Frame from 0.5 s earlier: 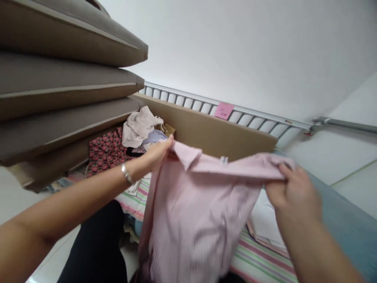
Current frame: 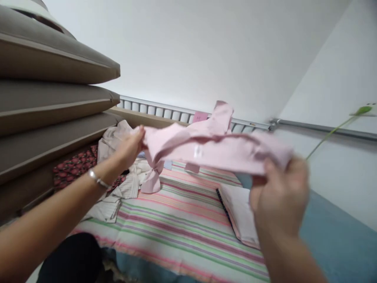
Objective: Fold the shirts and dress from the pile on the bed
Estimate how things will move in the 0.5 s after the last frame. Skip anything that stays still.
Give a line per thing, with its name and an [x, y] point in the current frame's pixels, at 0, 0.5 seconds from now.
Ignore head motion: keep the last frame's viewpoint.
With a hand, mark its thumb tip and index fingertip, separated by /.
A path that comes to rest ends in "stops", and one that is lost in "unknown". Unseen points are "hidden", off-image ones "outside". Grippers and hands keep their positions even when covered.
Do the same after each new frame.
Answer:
pink striped shirt: [206, 147] [163, 214]
left hand: [145, 127]/[151, 133] [128, 219]/[129, 222]
right hand: [269, 162]/[274, 148] [184, 259]/[184, 256]

